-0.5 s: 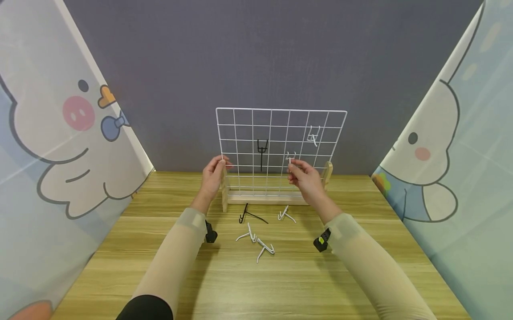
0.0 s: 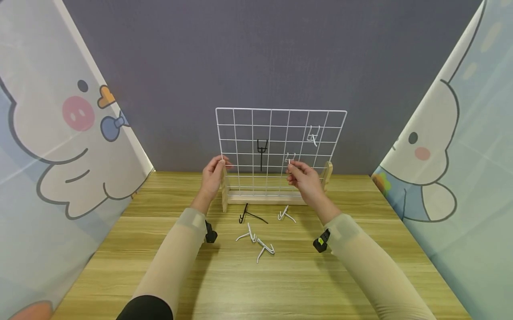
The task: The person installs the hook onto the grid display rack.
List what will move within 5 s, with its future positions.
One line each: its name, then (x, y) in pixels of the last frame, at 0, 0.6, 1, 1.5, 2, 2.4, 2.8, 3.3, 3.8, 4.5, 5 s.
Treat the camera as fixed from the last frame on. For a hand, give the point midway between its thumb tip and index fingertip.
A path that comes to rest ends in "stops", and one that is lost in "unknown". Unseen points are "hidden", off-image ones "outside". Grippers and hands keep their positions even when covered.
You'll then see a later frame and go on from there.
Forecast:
right hand: (289, 165) (290, 166) (292, 170) (298, 188) (297, 208) (296, 215) (294, 217) (291, 216) (290, 219) stops

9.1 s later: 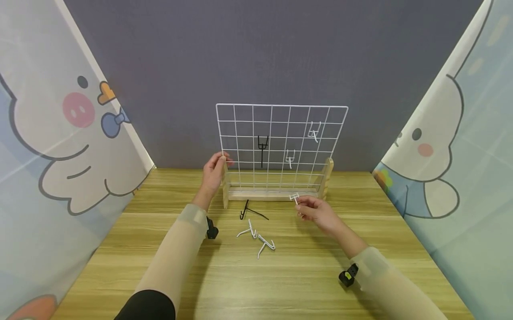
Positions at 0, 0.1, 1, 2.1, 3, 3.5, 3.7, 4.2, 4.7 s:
white metal hook: (295, 197) (296, 197) (308, 174) stops
right hand: (296, 208) (297, 207) (308, 181) (306, 173) (310, 175) (313, 185) (309, 193) (293, 204) (276, 207)

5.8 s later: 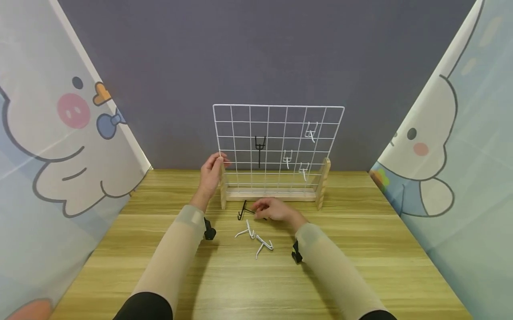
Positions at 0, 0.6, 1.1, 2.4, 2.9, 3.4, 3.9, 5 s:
long black metal hook: (248, 211) (247, 210) (247, 211) (245, 211) (248, 204) (254, 201) (260, 199) (261, 182)
right hand: (251, 215) (251, 216) (250, 217) (248, 216) (251, 211) (255, 211) (260, 206) (259, 189)

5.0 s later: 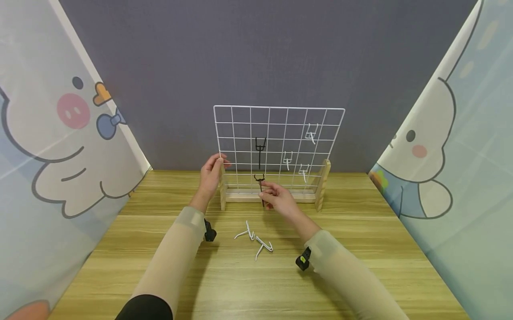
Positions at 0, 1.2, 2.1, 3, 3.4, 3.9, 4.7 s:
right hand: (259, 190) (256, 189) (256, 189) (255, 190) (258, 191) (267, 198) (270, 227)

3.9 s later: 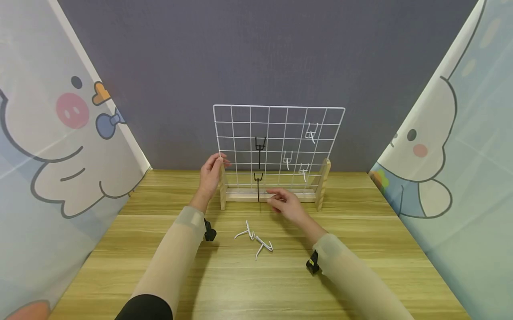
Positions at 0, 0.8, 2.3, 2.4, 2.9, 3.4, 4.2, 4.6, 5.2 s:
white metal hook: (263, 244) (263, 244) (264, 244) (265, 243) (272, 236) (276, 229) stops
right hand: (267, 198) (270, 227) (269, 250) (270, 248) (276, 239) (282, 229) (285, 226) (286, 237) (282, 240)

